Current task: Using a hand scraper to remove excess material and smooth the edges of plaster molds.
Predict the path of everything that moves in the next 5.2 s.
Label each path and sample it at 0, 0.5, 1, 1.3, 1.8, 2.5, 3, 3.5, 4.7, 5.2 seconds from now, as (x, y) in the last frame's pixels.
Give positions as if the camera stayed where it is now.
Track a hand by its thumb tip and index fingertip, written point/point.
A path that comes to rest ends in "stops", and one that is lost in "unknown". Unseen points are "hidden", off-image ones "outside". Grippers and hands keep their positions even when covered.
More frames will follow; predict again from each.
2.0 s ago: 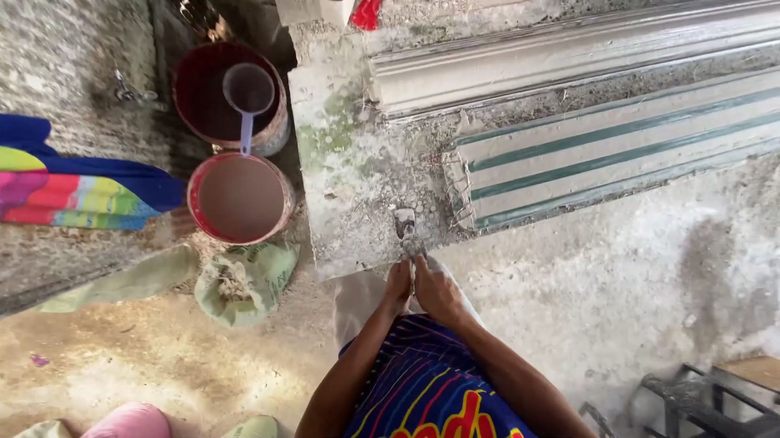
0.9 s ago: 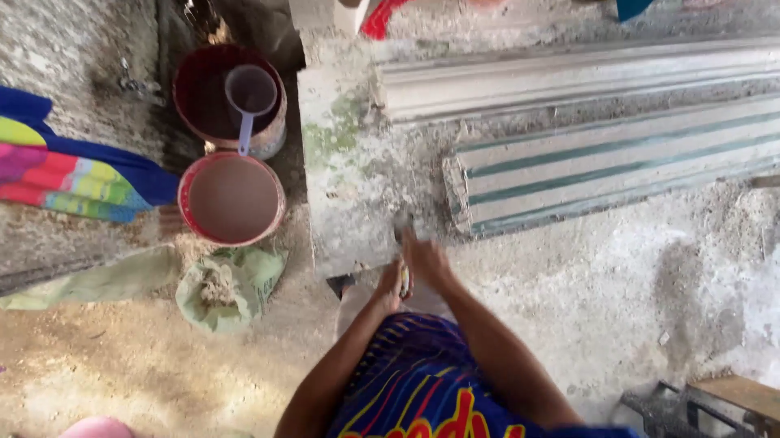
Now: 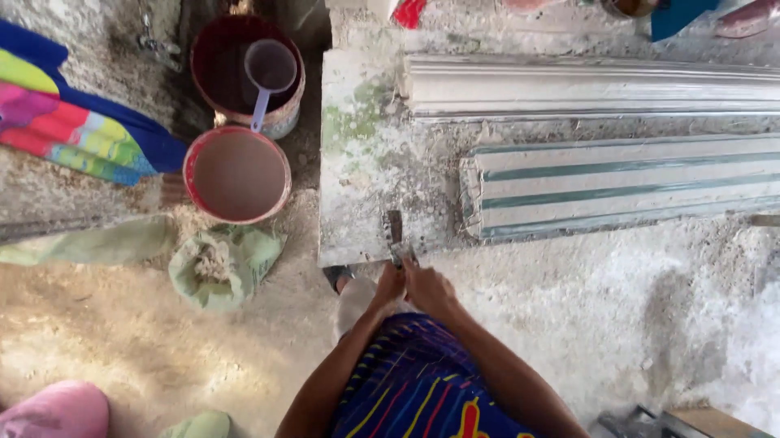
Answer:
putty knife with yellow and black handle: (395, 246) (395, 256) (364, 265) (271, 327) (240, 335) (320, 266) (347, 252) (356, 238) (459, 9) (459, 9)
narrow scraper with red handle: (409, 257) (390, 222) (362, 220) (327, 250) (335, 196) (397, 211) (366, 254) (364, 275) (553, 295) (554, 320)
left hand: (408, 267)/(402, 276) (403, 265)/(403, 263) (380, 283)/(373, 294) (288, 342)/(289, 353) (262, 339)/(273, 349) (330, 295)/(314, 277) (348, 271)/(346, 260) (355, 264)/(350, 247) unknown
right hand: (400, 276)/(396, 266) (388, 234)/(385, 223) (362, 237)/(366, 215) (323, 250)/(330, 263) (334, 202)/(341, 212) (396, 226)/(399, 220) (384, 259)/(382, 261) (374, 281)/(376, 272) (542, 305)/(539, 299) (553, 325)/(548, 322)

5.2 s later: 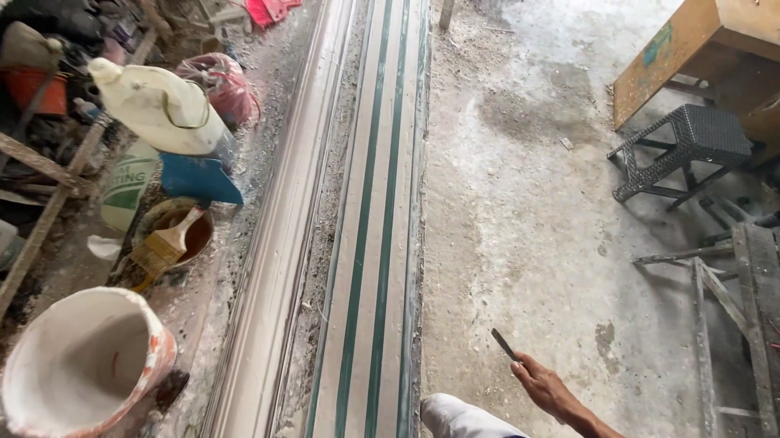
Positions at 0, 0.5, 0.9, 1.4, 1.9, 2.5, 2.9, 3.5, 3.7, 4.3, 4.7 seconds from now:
narrow scraper with red handle: (509, 352) (488, 426) (424, 348) (428, 390) (431, 406) (412, 422) (411, 434) outside outside outside outside
right hand: (514, 365)/(511, 352) outside/(491, 425) (426, 348)/(433, 347) (439, 397)/(415, 408) (447, 405)/(426, 408) (425, 430)/(409, 436) outside outside outside outside outside

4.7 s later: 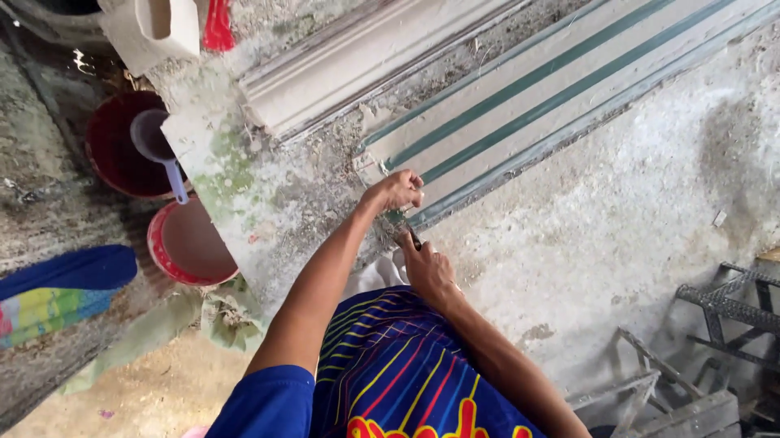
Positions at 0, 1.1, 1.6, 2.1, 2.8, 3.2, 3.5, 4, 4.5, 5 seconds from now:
narrow scraper with red handle: (414, 238) (419, 206) (412, 204) (404, 211) (396, 195) (401, 196) (402, 198) (405, 213) (401, 178) (398, 178)
left hand: (418, 205)/(417, 190) (408, 234)/(408, 230) (378, 209)/(378, 193) (401, 179)/(392, 177) (405, 177)/(395, 182) (406, 179)/(396, 183) (407, 178)/(398, 180) (391, 189)/(384, 196) (418, 230)/(409, 201) (421, 240)/(410, 205)
right hand: (406, 254)/(403, 231) (415, 224)/(407, 209) (406, 223)/(401, 199) (406, 232)/(394, 206) (401, 219)/(388, 196) (404, 226)/(391, 194) (403, 227)/(393, 195) (402, 236)/(393, 216) (402, 195)/(394, 181) (392, 199)/(392, 181)

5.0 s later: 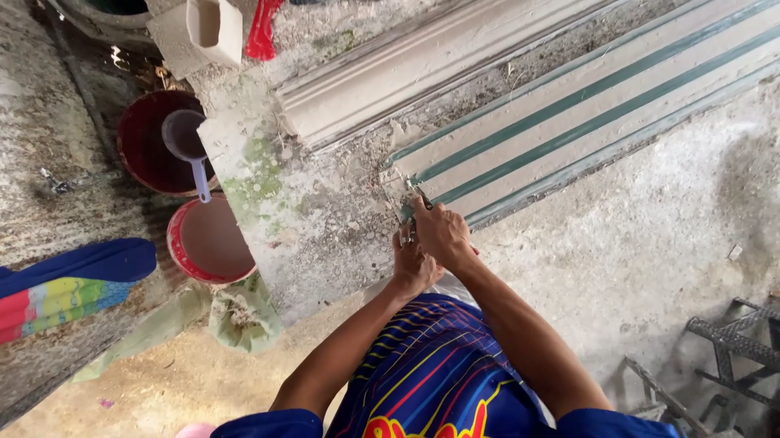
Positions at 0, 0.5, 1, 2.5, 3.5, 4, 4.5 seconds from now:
narrow scraper with red handle: (424, 201) (423, 198) (420, 204) (413, 196) (409, 185) (407, 194) (405, 178)
left hand: (442, 264)/(432, 228) (440, 261)/(431, 229) (374, 204)/(373, 188) (424, 162)/(416, 169) (424, 169)/(413, 173) (421, 166)/(414, 167) (419, 166)/(414, 164)
right hand: (417, 222)/(417, 203) (417, 225)/(415, 197) (413, 219)/(407, 200) (406, 215)/(403, 202) (401, 204)/(398, 189) (403, 210)/(396, 194) (392, 190)/(392, 186)

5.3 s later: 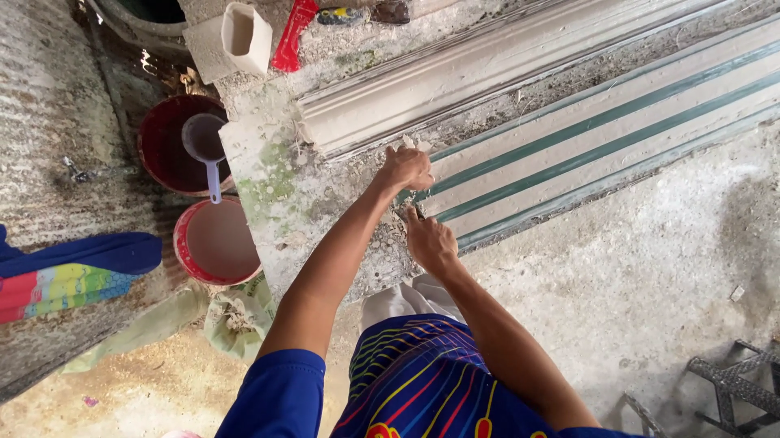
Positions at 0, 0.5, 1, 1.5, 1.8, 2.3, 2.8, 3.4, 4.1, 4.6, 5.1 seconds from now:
narrow scraper with red handle: (418, 213) (440, 244) (442, 262) (428, 240) (420, 226) (398, 249) (375, 272) (400, 229) (380, 224) (367, 214) (345, 230)
left hand: (432, 185)/(424, 182) (416, 191)/(402, 211) (434, 225)/(420, 235) (436, 218)/(430, 218) (436, 218)/(430, 218) (454, 182)/(436, 195) (380, 170)/(386, 173) (316, 227)/(326, 234) (292, 231)/(302, 228) (275, 241)/(282, 236) (251, 271)/(254, 265)
right hand: (410, 227)/(409, 216) (435, 262)/(431, 245) (437, 280)/(429, 260) (413, 235)/(408, 225) (416, 248)/(408, 222) (404, 203)/(399, 198) (378, 283)/(371, 267) (387, 243)/(390, 230) (372, 230)/(372, 233) (353, 225)/(360, 221) (339, 240)/(343, 224)

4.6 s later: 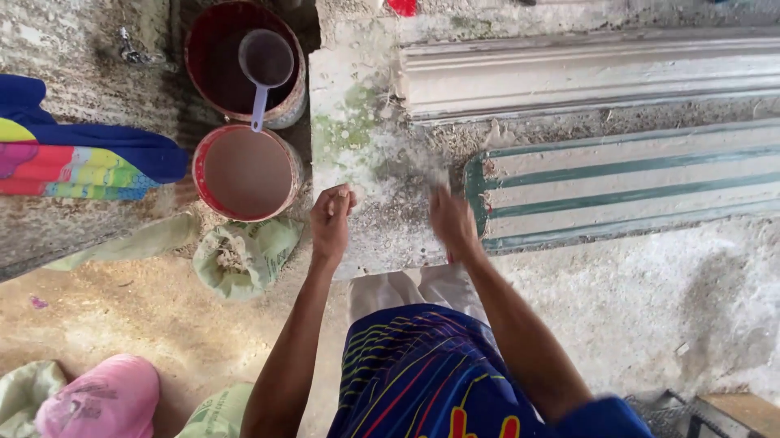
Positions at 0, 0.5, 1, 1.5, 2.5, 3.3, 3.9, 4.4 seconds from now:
narrow scraper with red handle: (440, 189) (408, 199) (355, 223) (355, 257) (380, 287) (541, 251) (676, 223) (676, 254)
left hand: (344, 189)/(349, 187) (309, 213)/(311, 208) (277, 238)/(281, 234) (247, 288)/(248, 283) (241, 272)/(240, 268) (443, 184)/(437, 153) (531, 195)/(530, 170) (604, 232)/(638, 182)
right hand: (426, 195)/(427, 193) (402, 207)/(405, 192) (363, 239)/(354, 218) (360, 264)/(377, 264) (375, 297)/(371, 283) (549, 250)/(542, 239) (687, 223)/(676, 212) (679, 256)/(669, 249)

